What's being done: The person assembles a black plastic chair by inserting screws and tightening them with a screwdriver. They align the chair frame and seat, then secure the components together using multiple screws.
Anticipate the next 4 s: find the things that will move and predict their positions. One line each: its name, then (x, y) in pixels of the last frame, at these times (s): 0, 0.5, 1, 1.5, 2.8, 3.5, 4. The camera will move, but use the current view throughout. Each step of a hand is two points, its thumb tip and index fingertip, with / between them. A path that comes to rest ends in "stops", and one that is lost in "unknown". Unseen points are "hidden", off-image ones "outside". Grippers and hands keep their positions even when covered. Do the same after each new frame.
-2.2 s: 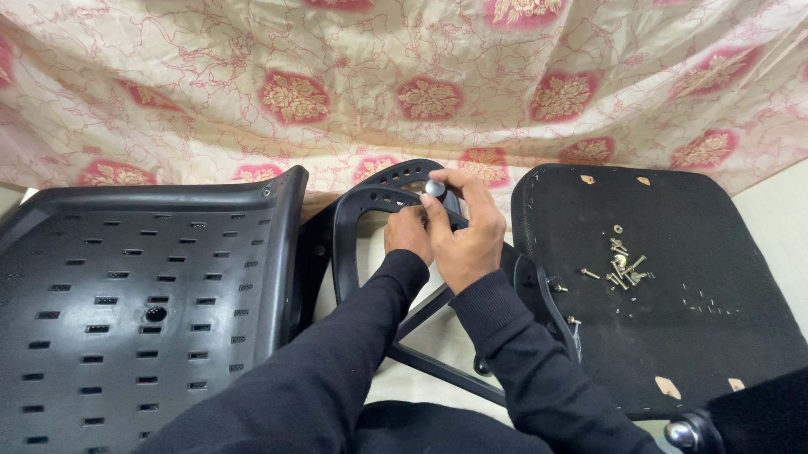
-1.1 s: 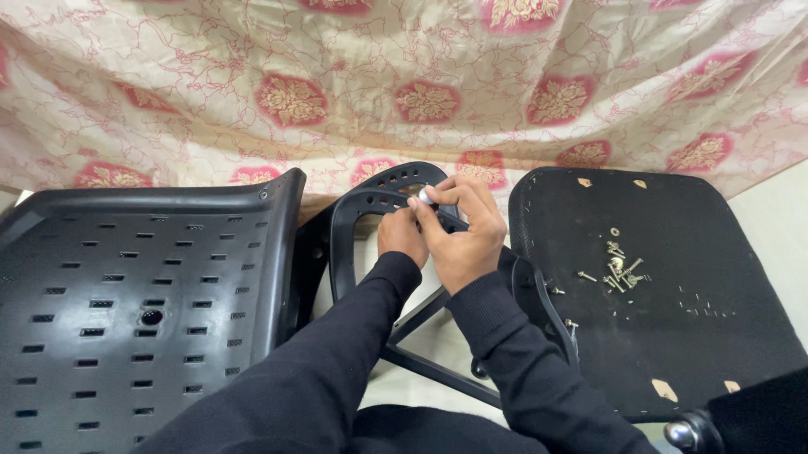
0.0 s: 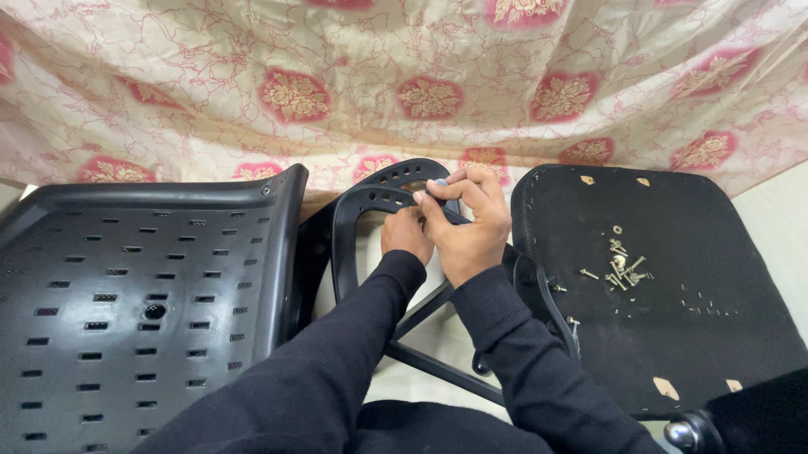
red and black screwdriver with silver cap: (437, 193) (425, 196) (424, 203) (443, 188) (455, 182) (449, 190) (457, 185)
left hand: (431, 217)/(428, 218) (436, 213)/(426, 221) (439, 216)/(426, 217) (436, 213)/(433, 220) (440, 212)/(435, 207) (438, 207)/(431, 211) (445, 206)/(434, 207)
right hand: (422, 196)/(435, 188) (423, 205)/(429, 185) (414, 207)/(426, 193) (432, 191)/(443, 186) (439, 191)/(460, 179) (430, 196)/(444, 165) (431, 194)/(472, 142)

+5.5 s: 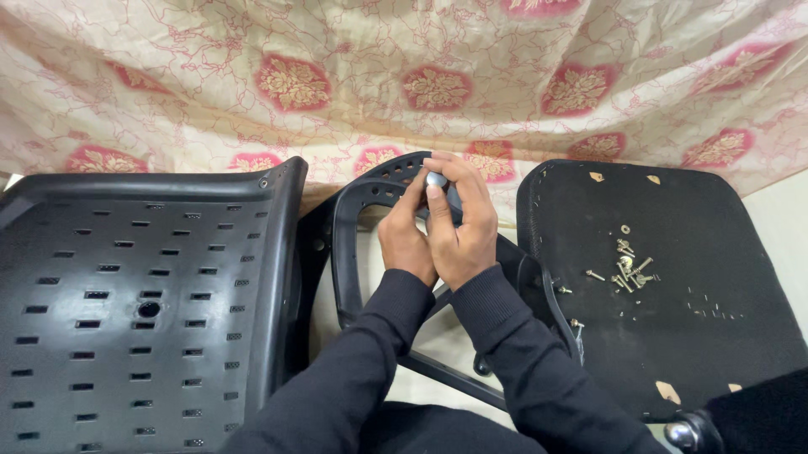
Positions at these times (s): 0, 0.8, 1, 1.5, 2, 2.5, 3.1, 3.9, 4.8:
red and black screwdriver with silver cap: (436, 188) (430, 182) (420, 182) (409, 192) (441, 189) (433, 205) (438, 203) (433, 211) (432, 224)
left hand: (439, 199)/(426, 168) (440, 199)/(425, 186) (441, 196)/(420, 192) (445, 194)/(414, 182) (456, 204)/(436, 188) (452, 210)/(445, 183) (449, 211)/(441, 185) (449, 217)/(439, 194) (455, 217)/(445, 210)
right hand: (433, 185)/(433, 164) (447, 199)/(458, 166) (449, 216)/(453, 183) (436, 215)/(436, 209) (437, 216)/(438, 210) (434, 223)/(435, 218) (432, 222)/(437, 216) (428, 222)/(438, 215) (436, 219)/(439, 212)

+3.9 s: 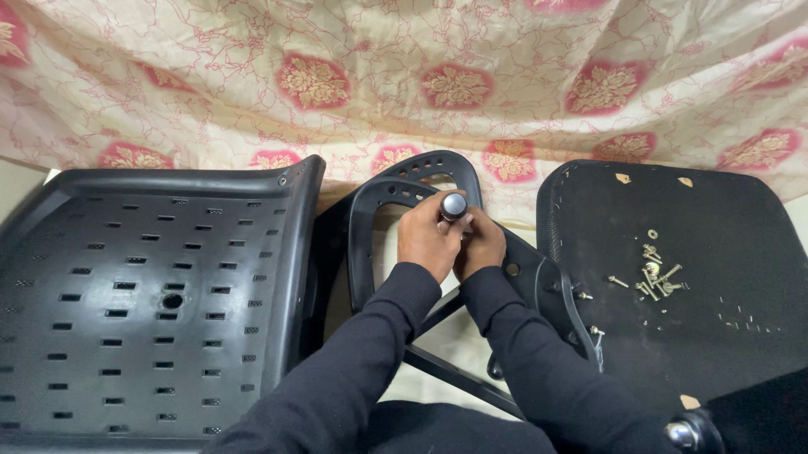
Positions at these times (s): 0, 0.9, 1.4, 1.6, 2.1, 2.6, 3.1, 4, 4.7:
left hand: (468, 217)/(458, 194) (474, 217)/(465, 211) (463, 208)/(456, 169) (464, 202)/(456, 181) (469, 215)/(451, 178) (470, 212)/(441, 167) (472, 212)/(461, 189) stops

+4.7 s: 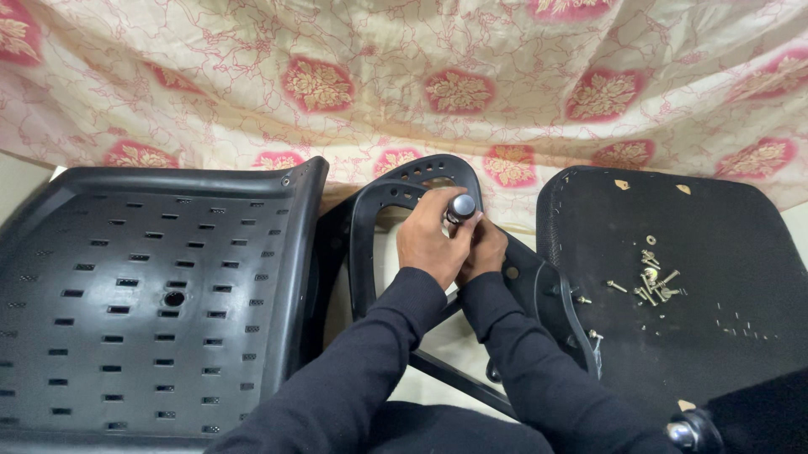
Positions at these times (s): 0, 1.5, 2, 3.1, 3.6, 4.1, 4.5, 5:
red and black screwdriver with silver cap: (460, 211) (454, 227) (455, 227) (460, 216) (464, 214) (465, 216) (469, 217) (500, 259)
left hand: (477, 215)/(461, 192) (480, 220)/(464, 198) (480, 217)/(464, 197) (481, 217)/(463, 200) (481, 217)/(466, 201) (481, 217)/(468, 202) (483, 220)/(471, 205) (485, 263)/(471, 225)
right hand: (455, 224)/(460, 226) (454, 222)/(460, 209) (457, 222)/(462, 210) (452, 224)/(464, 225) (456, 230)/(463, 229) (465, 226)/(460, 223) (458, 230)/(461, 226) (469, 235)/(468, 230)

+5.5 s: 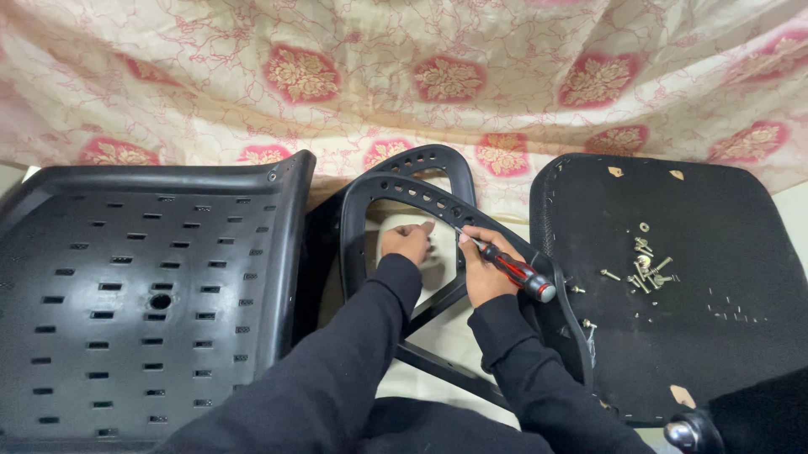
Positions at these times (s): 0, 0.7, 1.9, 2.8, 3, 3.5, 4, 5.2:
red and black screwdriver with silver cap: (511, 267) (516, 270) (530, 240) stops
left hand: (432, 221)/(427, 232) (424, 218)/(425, 208) (438, 223)/(429, 223) (431, 220)/(433, 217) (436, 222)/(441, 218) (440, 226)/(444, 220) (442, 223)/(444, 216) (445, 222)/(440, 221)
right hand: (461, 240)/(466, 233) (464, 240)/(469, 231) (475, 230)/(474, 229) stops

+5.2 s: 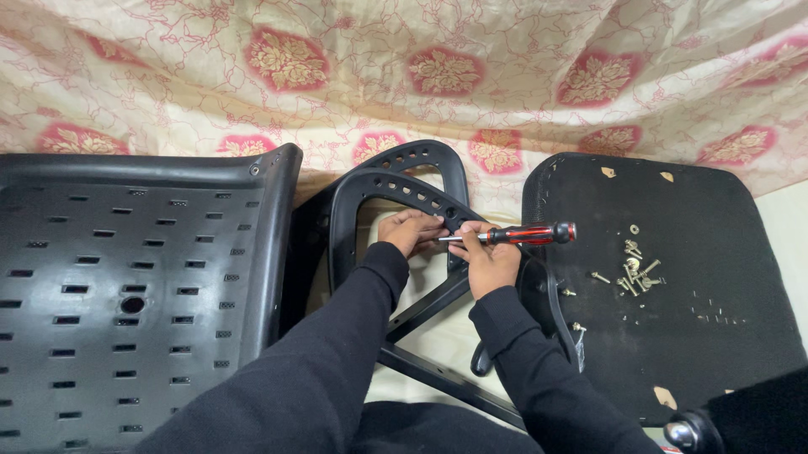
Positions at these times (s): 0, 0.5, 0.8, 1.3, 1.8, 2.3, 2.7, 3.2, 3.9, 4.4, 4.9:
red and black screwdriver with silver cap: (520, 235) (519, 235) (520, 234) (495, 179) (426, 195) (421, 194) (416, 205) (429, 212) (414, 217) stops
left hand: (437, 220)/(432, 219) (438, 214)/(434, 218) (435, 212)/(433, 218) (432, 209)/(433, 219) (423, 207)/(432, 214) (421, 209)/(429, 214) (420, 218)/(428, 217) stops
right hand: (465, 229)/(463, 227) (466, 229)/(464, 227) (466, 228)/(463, 227) (466, 207)/(463, 204) (429, 220)/(441, 211) (428, 217)/(438, 210) (435, 220)/(440, 217) (447, 239)/(452, 224) (439, 230)/(438, 218) stops

